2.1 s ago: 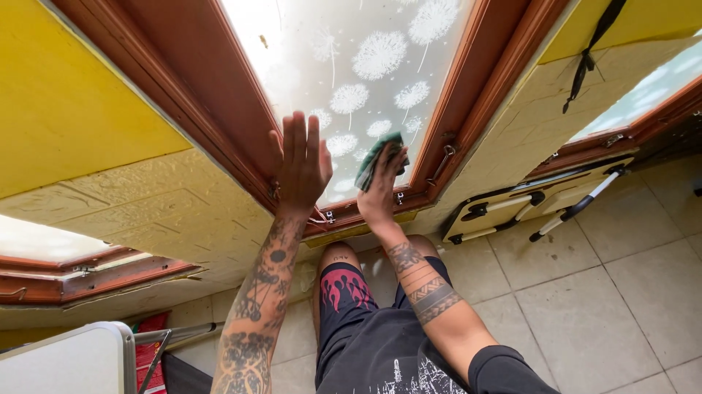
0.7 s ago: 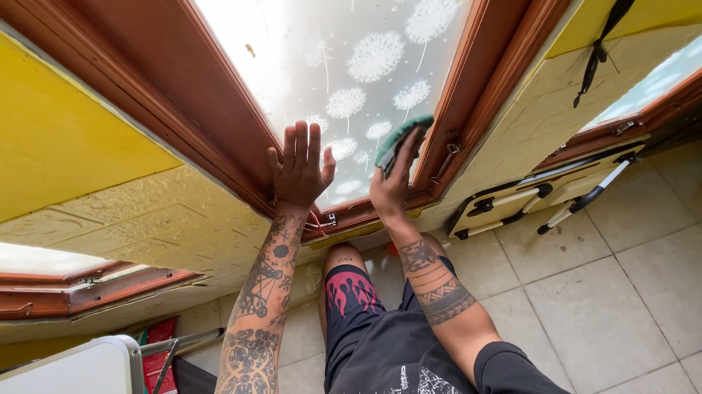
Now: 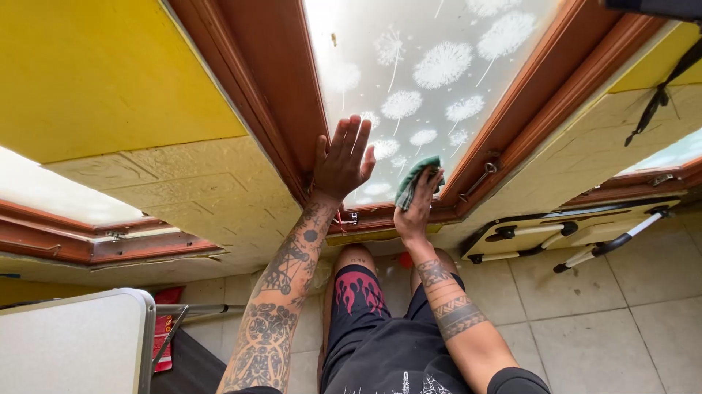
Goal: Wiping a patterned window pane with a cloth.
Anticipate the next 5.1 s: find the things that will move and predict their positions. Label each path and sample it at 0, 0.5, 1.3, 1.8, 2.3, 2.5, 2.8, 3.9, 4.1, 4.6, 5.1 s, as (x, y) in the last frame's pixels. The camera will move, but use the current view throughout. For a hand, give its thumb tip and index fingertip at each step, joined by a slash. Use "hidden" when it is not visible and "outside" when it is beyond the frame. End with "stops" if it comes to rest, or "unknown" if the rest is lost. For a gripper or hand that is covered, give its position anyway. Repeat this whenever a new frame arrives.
green plaid cloth: (417, 180) (420, 156) (427, 153) (407, 197) (415, 176) (418, 182) (422, 194) (428, 176) (429, 175) (418, 187) (424, 161)
right hand: (400, 189)/(428, 167) (390, 163)/(459, 152) (413, 151)/(458, 141) (417, 184)/(417, 182) (425, 166)/(425, 160) (423, 174)/(424, 171) (431, 185)/(431, 182) (438, 166)/(435, 157) (435, 163)/(433, 158) (425, 177)/(425, 174) (429, 153)/(436, 145)

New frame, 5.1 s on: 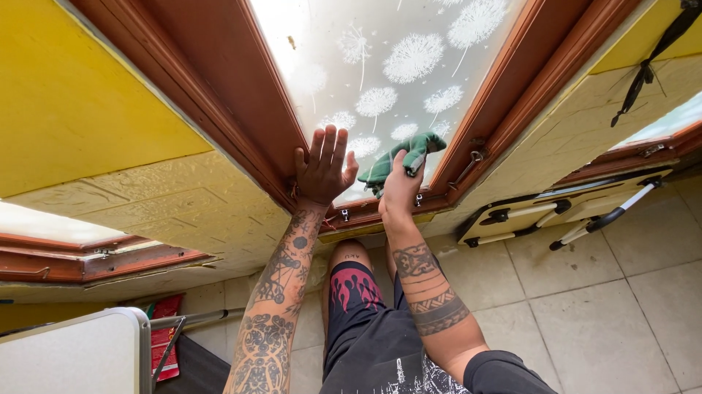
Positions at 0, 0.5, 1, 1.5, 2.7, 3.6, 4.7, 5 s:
green plaid cloth: (403, 159) (399, 183) (404, 167) (403, 180) (398, 174) (402, 169) (407, 175) (402, 161)
left hand: (348, 153)/(342, 129) (347, 152)/(343, 127) (349, 151)/(343, 128) (349, 152)/(345, 128) (349, 152)/(343, 128) (349, 151)/(343, 128) (349, 152)/(344, 129) (364, 147)/(348, 119)
right hand: (407, 150)/(414, 141) (406, 167)/(398, 168) (410, 151)/(407, 150) (413, 164)/(403, 167) (409, 160)/(394, 158) (415, 152)/(404, 149) (412, 157)/(404, 164) (407, 143)/(395, 148)

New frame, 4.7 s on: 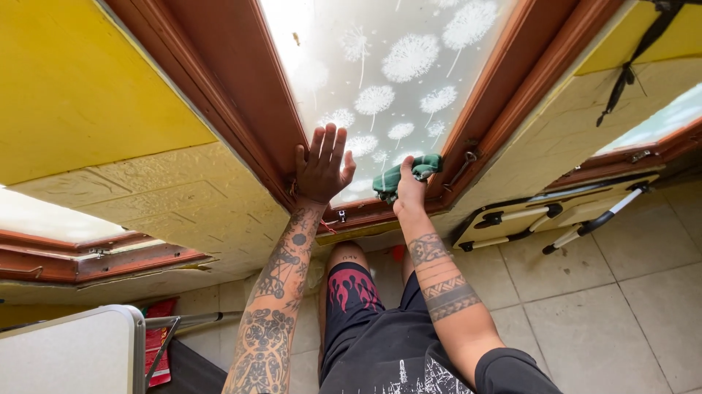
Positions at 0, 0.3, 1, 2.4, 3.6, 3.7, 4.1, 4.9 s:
green plaid cloth: (406, 175) (401, 161) (394, 182) (404, 167) (398, 167) (398, 153) (398, 166) (397, 165)
left hand: (348, 152)/(342, 128) (362, 146)/(346, 118) (369, 133)/(367, 105) (368, 142)/(372, 112) (368, 144)/(373, 115) (369, 144)/(373, 115) (369, 143)/(375, 114) (345, 122)/(321, 94)
right hand: (411, 156)/(402, 164) (406, 143)/(393, 148) (398, 165)/(395, 165) (404, 159)/(409, 154) (404, 150)/(401, 149) (401, 142)/(399, 139) (404, 151)/(402, 149) (406, 151)/(403, 149)

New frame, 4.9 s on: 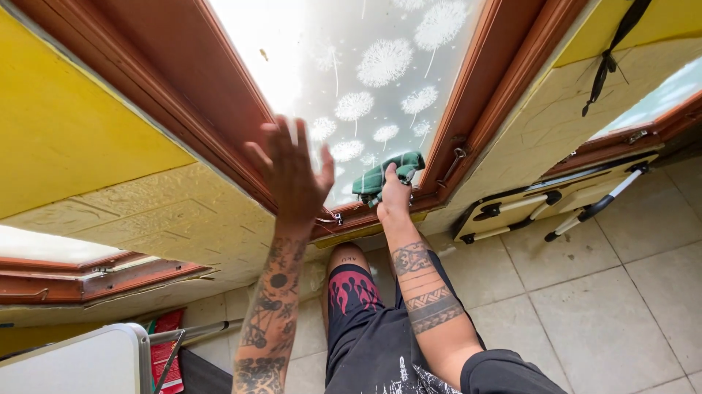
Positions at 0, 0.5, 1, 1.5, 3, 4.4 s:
green plaid cloth: (387, 177) (373, 181) (384, 189) (375, 173) (380, 178) (383, 175)
left hand: (326, 143)/(296, 121) (300, 133)/(271, 106) stops
right hand: (394, 163)/(392, 161) (380, 169)/(382, 163) (390, 175)/(386, 174) (384, 154)/(377, 159) (388, 161)/(383, 161) (394, 158)/(384, 161)

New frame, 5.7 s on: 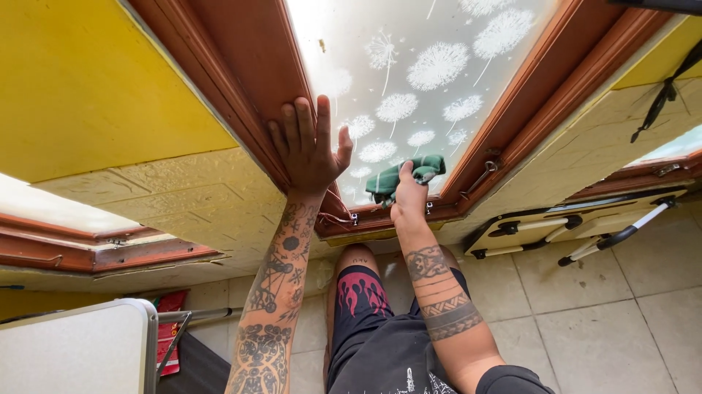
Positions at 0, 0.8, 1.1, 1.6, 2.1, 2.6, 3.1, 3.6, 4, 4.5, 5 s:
green plaid cloth: (404, 177) (396, 176) (398, 189) (402, 164) (422, 177) (423, 177) (400, 164) (411, 187) (400, 170) (403, 187) (395, 179)
right hand: (410, 162)/(406, 163) (404, 159)/(398, 158) (408, 175)/(402, 173) (406, 150)/(406, 149) (433, 161)/(421, 167) (436, 161)/(428, 167) (405, 153)/(407, 150) (425, 172)/(411, 173) (408, 155)/(410, 154) (413, 173)/(402, 174) (405, 167)/(404, 166)

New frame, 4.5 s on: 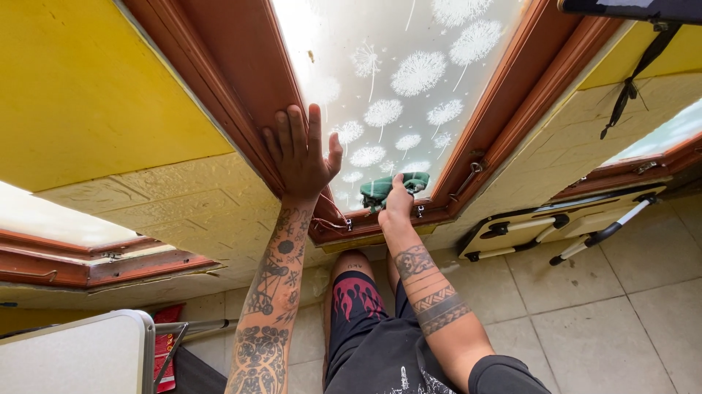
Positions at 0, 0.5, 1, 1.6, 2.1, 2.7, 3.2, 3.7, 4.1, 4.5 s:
green plaid cloth: (394, 188) (385, 180) (398, 176) (396, 179) (397, 195) (398, 214) (405, 220) (396, 219) (393, 199) (369, 213)
left hand: (333, 135)/(314, 109) (334, 139)/(317, 115) (338, 144)/(322, 119) (337, 142)/(319, 115) (349, 202)/(377, 202) (371, 197)/(379, 185) (377, 203)/(387, 188) (371, 202)/(371, 185) (396, 206)/(387, 202) (377, 204)/(371, 200)
right hand: (403, 174)/(392, 176) (394, 168)/(393, 168) (408, 159)/(400, 161) (392, 180)/(412, 159) (413, 207)/(405, 177) (483, 178)/(464, 194) (465, 189)/(449, 201) (398, 214)/(397, 204) (394, 207)/(402, 197) (437, 190)/(428, 195)

